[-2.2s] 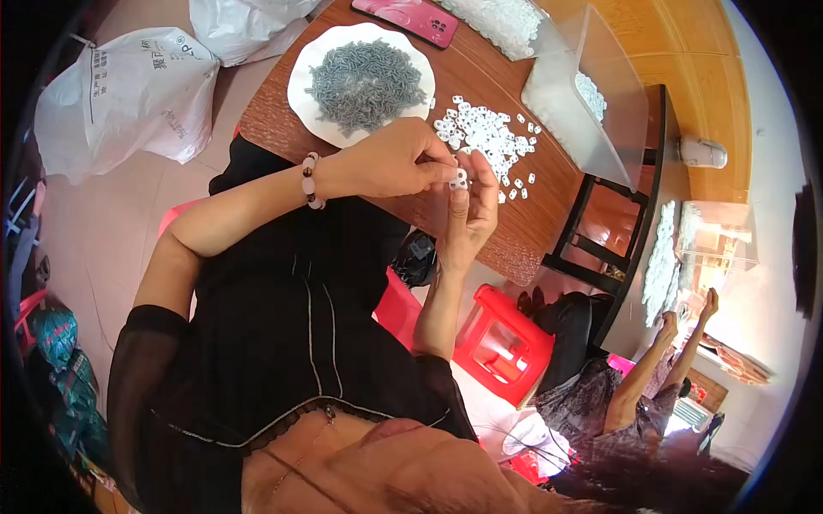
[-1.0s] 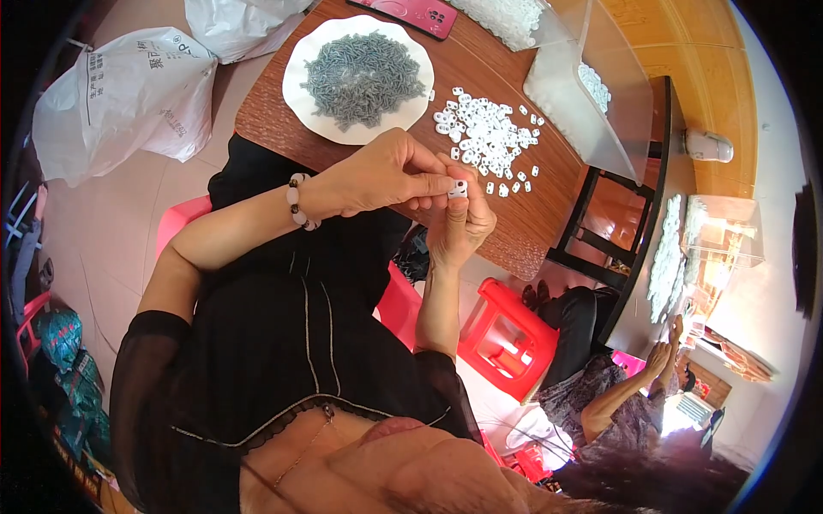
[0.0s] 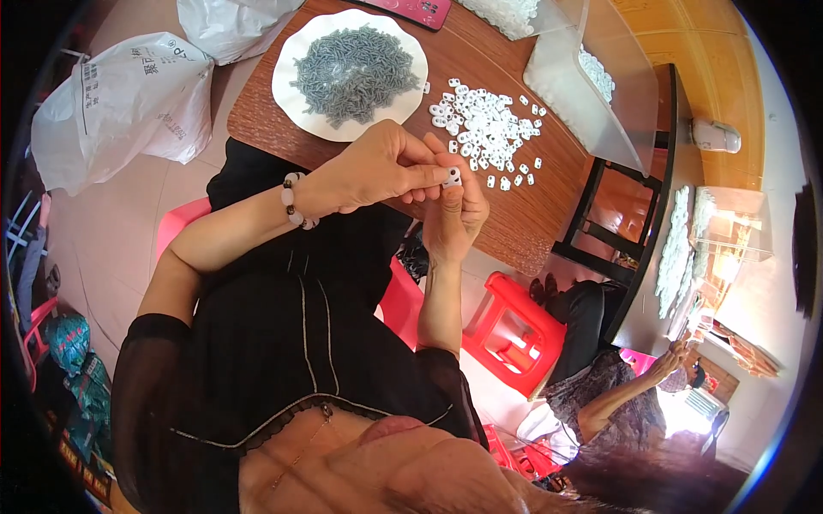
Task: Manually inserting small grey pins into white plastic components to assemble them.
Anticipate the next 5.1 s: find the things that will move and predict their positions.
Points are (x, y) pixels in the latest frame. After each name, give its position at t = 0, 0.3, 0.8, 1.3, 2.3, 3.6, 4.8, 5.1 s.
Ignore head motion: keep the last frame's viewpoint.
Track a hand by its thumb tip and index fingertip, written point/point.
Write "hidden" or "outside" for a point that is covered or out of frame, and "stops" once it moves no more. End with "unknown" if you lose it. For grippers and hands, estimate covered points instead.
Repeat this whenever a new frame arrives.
white plastic clip assembly: (453, 177) (454, 178) (457, 172) (461, 178) (463, 183) (466, 166) (637, 95) hidden
left hand: (447, 177)/(441, 189) (449, 178)/(445, 191) (450, 171)/(443, 185) (455, 177)/(445, 191) (456, 183)/(456, 191) (460, 164)/(454, 180) (413, 186)/(415, 201) (395, 181)/(395, 198)
right hand: (458, 190)/(437, 154) (461, 189)/(437, 159) (466, 184)/(442, 156) (471, 191)/(447, 151) (469, 194)/(444, 165) (470, 178)/(462, 144) (631, 95)/(648, 96) (595, 105)/(594, 106)

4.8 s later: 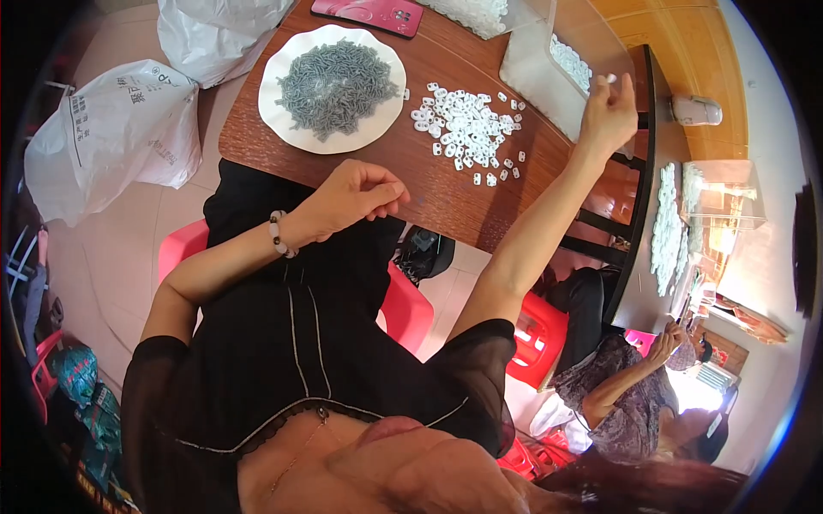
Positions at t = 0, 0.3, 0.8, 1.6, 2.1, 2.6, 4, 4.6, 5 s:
white plastic clip half: hidden hidden hidden hidden (407, 178) (399, 183) (414, 156) (400, 137) (377, 124)
left hand: (401, 190)/(403, 204) (383, 187)/(385, 204) (390, 188)/(393, 203) (390, 192)/(396, 198) (402, 172)/(403, 177) (393, 176)/(392, 182) (336, 79)/(334, 82) (378, 118)/(378, 116) (364, 117)/(364, 110)
right hand: (604, 78)/(622, 78) (570, 93)/(569, 94) (472, 145)/(477, 140) (435, 153)/(439, 147) (417, 176)/(413, 163) (402, 191)/(407, 174) (420, 164)/(422, 156) (411, 139)/(409, 127) (390, 117)/(375, 122)

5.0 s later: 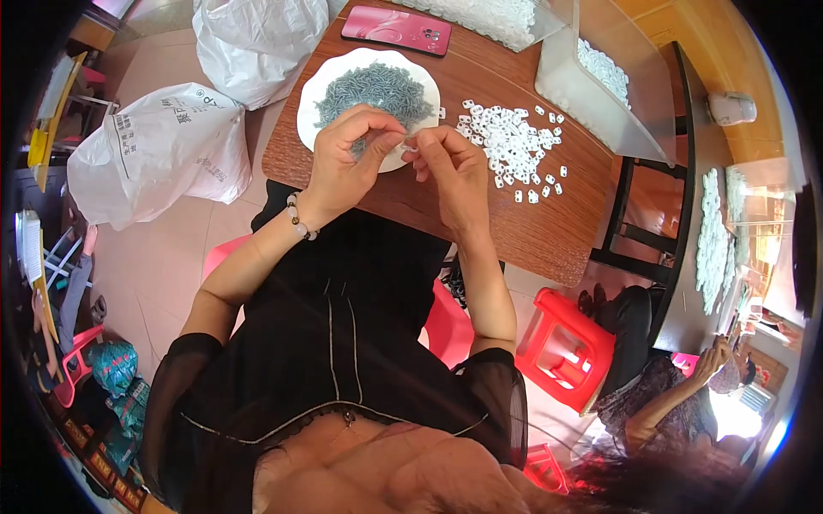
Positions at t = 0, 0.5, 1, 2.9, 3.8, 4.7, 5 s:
white plastic clip half: (411, 143) (400, 143) (400, 118) (453, 179) (445, 179) (438, 186) (442, 180)
left hand: (398, 136)/(398, 130) (393, 133)/(390, 130) (379, 119)/(385, 126) (432, 175)/(431, 175) (434, 174)/(432, 179) (427, 183)/(422, 185) (428, 174)/(426, 180)
right hand: (423, 135)/(410, 141) (407, 130)/(404, 136) (406, 125)/(404, 116) (455, 187)/(453, 191) (449, 186)/(447, 192) stops

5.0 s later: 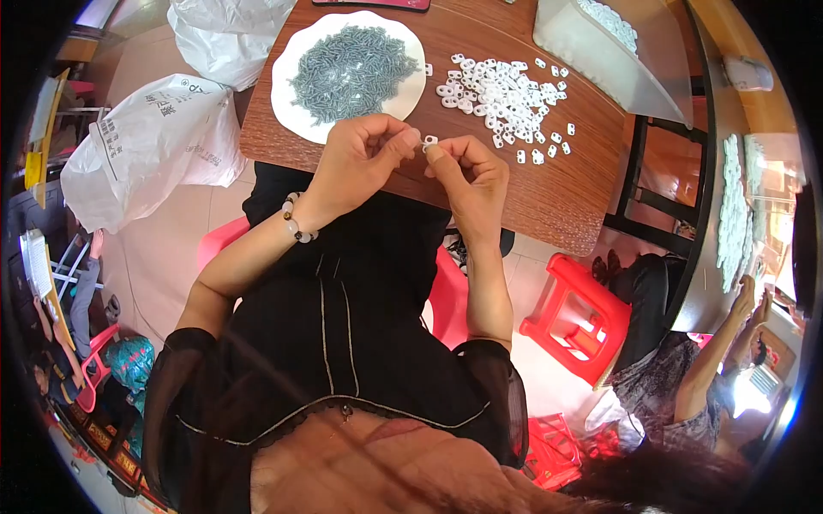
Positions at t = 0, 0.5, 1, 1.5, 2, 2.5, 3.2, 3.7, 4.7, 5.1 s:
white plastic clip half: (431, 143) (436, 139) (429, 144) (437, 139) (431, 143) (427, 145) (543, 150) (555, 154) (473, 143) (466, 142)
small grey spring pin: (422, 143) (425, 139) (421, 143) (426, 138) (423, 142) (421, 142) hidden hidden (462, 138) (455, 138)
left hand: (413, 137)/(414, 144) (414, 138)/(418, 139) (415, 140)/(417, 141) (410, 126)/(423, 137) (416, 137)/(420, 140) (413, 138)/(417, 143) (459, 141)/(468, 121) (486, 133)/(493, 116) (431, 129)/(442, 130) (433, 146)/(441, 147)
right hand: (433, 150)/(431, 155) (437, 147)/(435, 152) (430, 151)/(429, 157) (440, 147)/(436, 153) (435, 151)/(433, 158) (430, 152)/(429, 158) (550, 155)/(541, 157) (561, 160)/(552, 161) (477, 149)/(468, 150) (471, 147)/(460, 149)

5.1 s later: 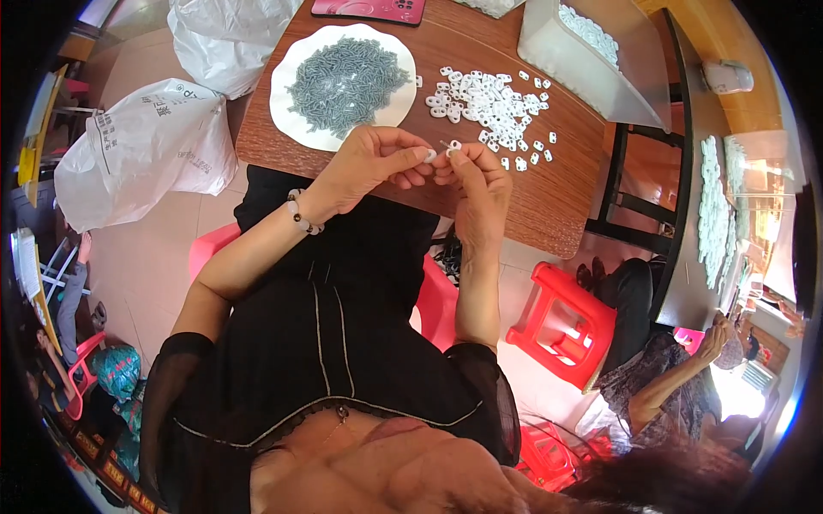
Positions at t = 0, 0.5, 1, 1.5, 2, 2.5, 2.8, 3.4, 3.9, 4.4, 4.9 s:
white plastic clip half: (454, 148) (451, 148) (440, 157) (436, 157) (438, 157) (434, 158) (429, 159) (430, 162) (421, 159) (423, 180) (424, 179)
white plastic clip half: (430, 154) (424, 165) (417, 147) (417, 146) (415, 146) (418, 148) (418, 154) (421, 159) (416, 155) (420, 171) (421, 171)
small grey spring pin: (444, 144) (441, 144) (430, 156) (427, 156) (428, 155) (425, 157) hidden hidden hidden hidden hidden
left hand: (423, 152)/(430, 153) (419, 161)/(424, 162) (405, 142)/(418, 148) (406, 144)/(416, 147) (405, 143)/(416, 147) (408, 145)/(418, 150) (412, 152)/(418, 152) (416, 159)/(420, 159) (412, 155)/(416, 154) (415, 167)/(414, 176) (410, 164)/(418, 179)
right hand: (458, 153)/(448, 155) (456, 153)/(447, 156) (441, 165)/(441, 170) (436, 164)/(437, 168) (437, 164)/(438, 167) (434, 165)/(436, 170) (431, 165)/(432, 168) (432, 168)/(431, 175) (423, 167)/(423, 175) (418, 182)/(416, 137) (421, 190)/(408, 151)

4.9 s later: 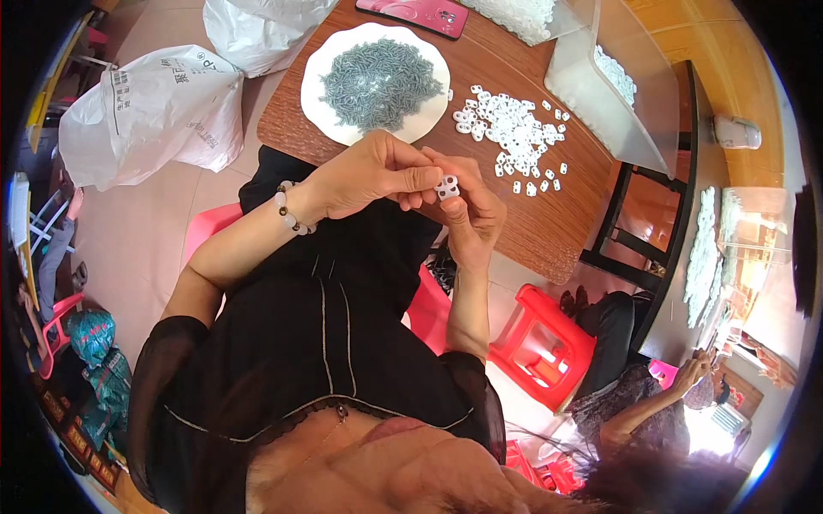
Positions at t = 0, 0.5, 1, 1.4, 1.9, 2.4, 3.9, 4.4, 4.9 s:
white plastic clip half: (449, 191) (447, 195) (446, 197) (455, 178) (463, 172) (478, 172) (498, 178) (499, 170) (499, 172)
white plastic clip half: (447, 184) (446, 188) (446, 192) (455, 174) (463, 167) (477, 168) (497, 174) (499, 164) (497, 167)
left hand: (439, 175)/(442, 191) (443, 188)/(437, 198) (443, 191)/(444, 197) (449, 176)/(453, 187) (457, 163)/(455, 181) (472, 164)/(472, 178) (492, 168)/(491, 176) stops
right hand: (446, 202)/(437, 162) (443, 202)/(435, 166) (440, 206)/(435, 175) (452, 184)/(443, 160) (468, 180)/(454, 148) (482, 177)/(465, 149) (496, 187)/(495, 152) (509, 181)/(511, 168) (507, 178)/(503, 178)

